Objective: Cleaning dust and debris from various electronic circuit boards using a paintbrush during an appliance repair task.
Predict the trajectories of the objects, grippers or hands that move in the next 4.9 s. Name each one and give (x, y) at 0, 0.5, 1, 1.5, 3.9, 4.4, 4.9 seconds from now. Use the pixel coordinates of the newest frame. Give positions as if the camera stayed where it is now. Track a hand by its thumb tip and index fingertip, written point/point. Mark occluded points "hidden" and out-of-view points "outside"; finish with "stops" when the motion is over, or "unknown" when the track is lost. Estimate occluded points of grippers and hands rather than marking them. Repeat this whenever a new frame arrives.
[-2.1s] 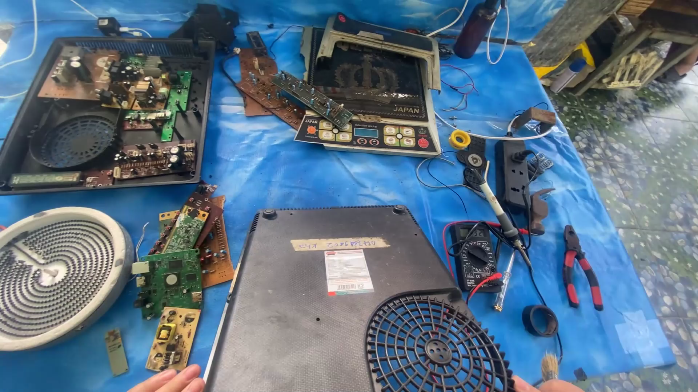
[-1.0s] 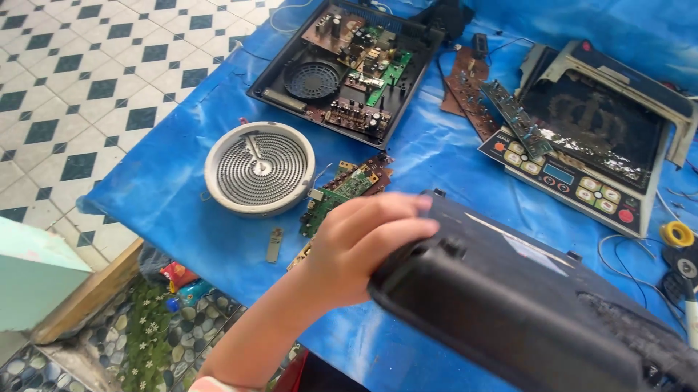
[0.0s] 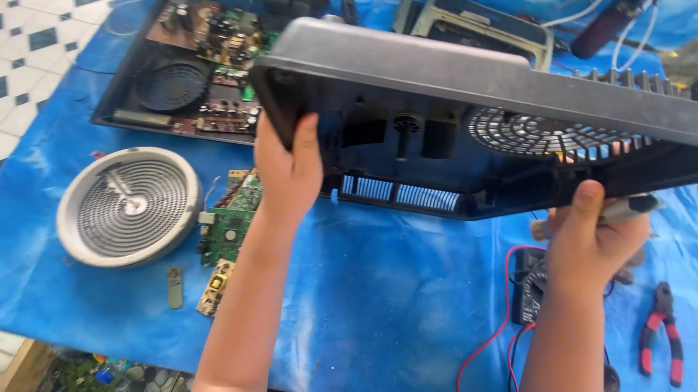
black plastic cooktop bottom cover: (458, 125) (453, 115) (404, 242) (392, 264) (440, 272) (424, 275) (398, 253)
paintbrush: (605, 213) (591, 197) (543, 252) (616, 326) outside (533, 386) (539, 377)
left hand: (309, 118)/(304, 101) (311, 123)/(316, 98) (319, 182)/(303, 170) (335, 212)/(315, 184) (349, 333)/(328, 286) (346, 345)/(332, 277) (308, 308)/(307, 254)
right hand: (592, 184)/(582, 170) (572, 178)/(572, 204) (516, 246)/(538, 276) (574, 288)/(580, 297) (479, 360)/(469, 359) unknown

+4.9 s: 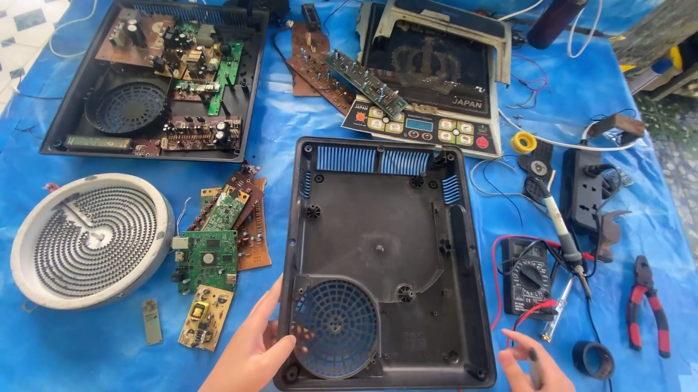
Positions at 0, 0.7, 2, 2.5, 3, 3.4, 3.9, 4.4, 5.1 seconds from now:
black plastic cooktop bottom cover: (382, 259) (392, 235) stops
paintbrush: (532, 365) hidden (533, 338) (474, 321) (386, 296) (398, 283) (401, 292) (418, 283) (404, 277)
square green circuit board: (207, 260) (204, 260) (296, 237) (364, 261) (355, 255) (347, 250) (355, 242) (354, 240) (360, 252)
left hand: (295, 327)/(289, 270) (222, 269)/(164, 258) (278, 233)/(310, 207) (323, 220)/(359, 197) (319, 221)/(355, 197) (315, 221)/(346, 198) (325, 221)/(358, 200) (328, 224)/(353, 205) (333, 217)/(379, 205)

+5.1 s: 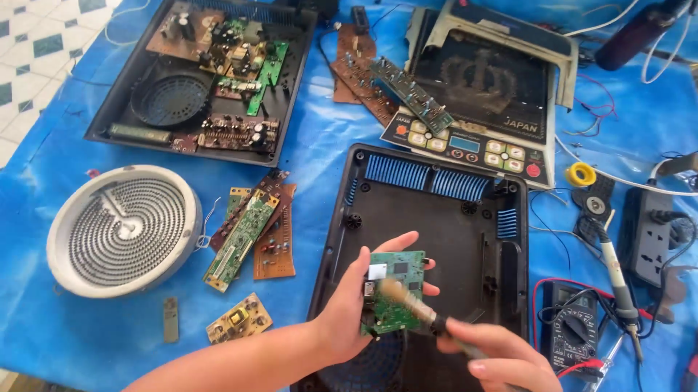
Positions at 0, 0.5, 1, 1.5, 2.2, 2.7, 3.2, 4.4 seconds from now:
paintbrush: (438, 323) (488, 312) (426, 353) (444, 351) (473, 347) (447, 324) (457, 310) (466, 333)
left hand: (367, 246)/(416, 236) (370, 253)/(420, 241) (367, 260)/(410, 234) (361, 264)/(404, 233) (350, 254)/(395, 228) (364, 251)/(402, 231) (367, 243)/(403, 232) (355, 244)/(406, 232)
right hand: (481, 386)/(460, 364) (515, 341)/(501, 337) (491, 366)/(484, 349) unknown

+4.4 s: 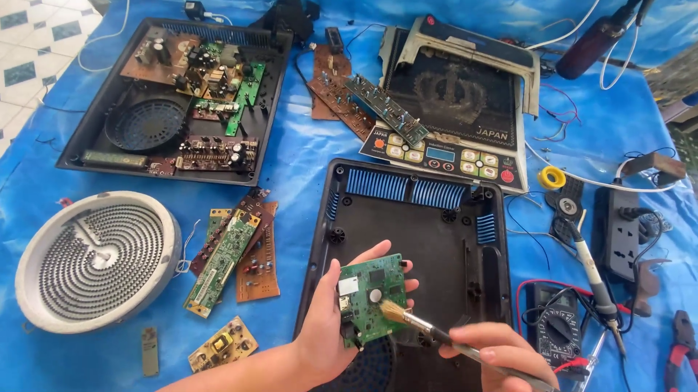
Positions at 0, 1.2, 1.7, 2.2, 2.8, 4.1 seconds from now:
paintbrush: (449, 341) (432, 342) (431, 335) (409, 350) (466, 346) (497, 358)
square green circuit board: (373, 298) (361, 292) (362, 293) (364, 296) (379, 313) (407, 344)
left hand: (335, 257)/(387, 243) (323, 254)/(369, 231) (323, 255)/(371, 237) (328, 257)/(374, 239) (357, 271)/(375, 254) (380, 283)/(412, 311)
right hand: (511, 372)/(482, 351) outside/(453, 364) (456, 387)/(447, 359) (430, 378)/(417, 352) (431, 387)/(427, 359) (459, 337)/(445, 342)

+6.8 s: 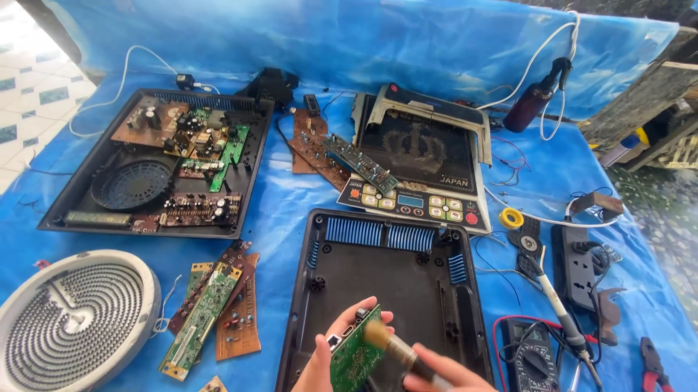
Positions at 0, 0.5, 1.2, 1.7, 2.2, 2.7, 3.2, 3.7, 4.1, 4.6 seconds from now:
paintbrush: hidden hidden (403, 384) (420, 364) (400, 388) (412, 383) (427, 356) outside (415, 376) outside
square green circuit board: (356, 354) (351, 341) (344, 340) (336, 339) (354, 350) (345, 339) (352, 348) (355, 345) (342, 338) (351, 340)
left hand: (320, 330)/(374, 302) (312, 319)/(365, 292) (299, 313)/(355, 289) (293, 312)/(350, 290) (309, 315)/(373, 302) (295, 305)/(358, 292) (317, 323)/(369, 301) (316, 333)/(374, 300) (298, 317)/(353, 297) (331, 329)/(364, 301)

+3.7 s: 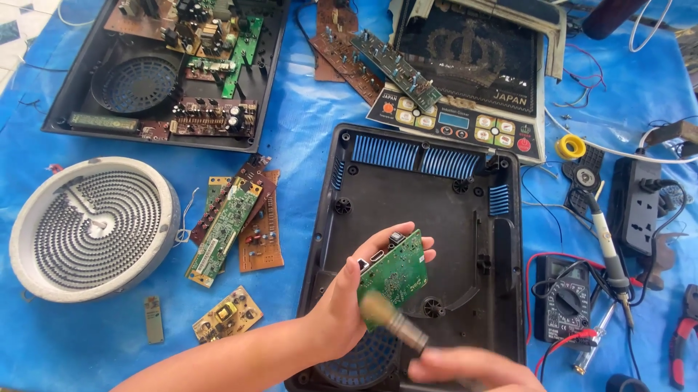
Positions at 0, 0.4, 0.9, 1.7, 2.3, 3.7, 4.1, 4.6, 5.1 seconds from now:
paintbrush: (419, 341) (459, 316) (418, 363) (440, 306) (447, 312) (438, 290) (439, 284) (470, 291) (476, 287)
square green circuit board: (393, 278) (376, 268) (387, 271) (371, 269) (375, 268) (390, 275) (389, 275) (409, 281) (427, 285)
left hand: (351, 263)/(413, 230) (328, 243)/(390, 225) (367, 260)/(402, 231) (339, 243)/(386, 222) (341, 244)/(390, 222) (425, 335)/(438, 284) (427, 339)/(439, 279) (422, 299)/(415, 267) (426, 283)/(430, 272)
right hand: outside/(436, 346) (519, 371)/(473, 359) outside (522, 369)/(462, 376) (467, 383)/(457, 378) (416, 315)/(419, 324) (424, 309)/(425, 317) (443, 296)/(444, 304) (439, 301)/(448, 268)

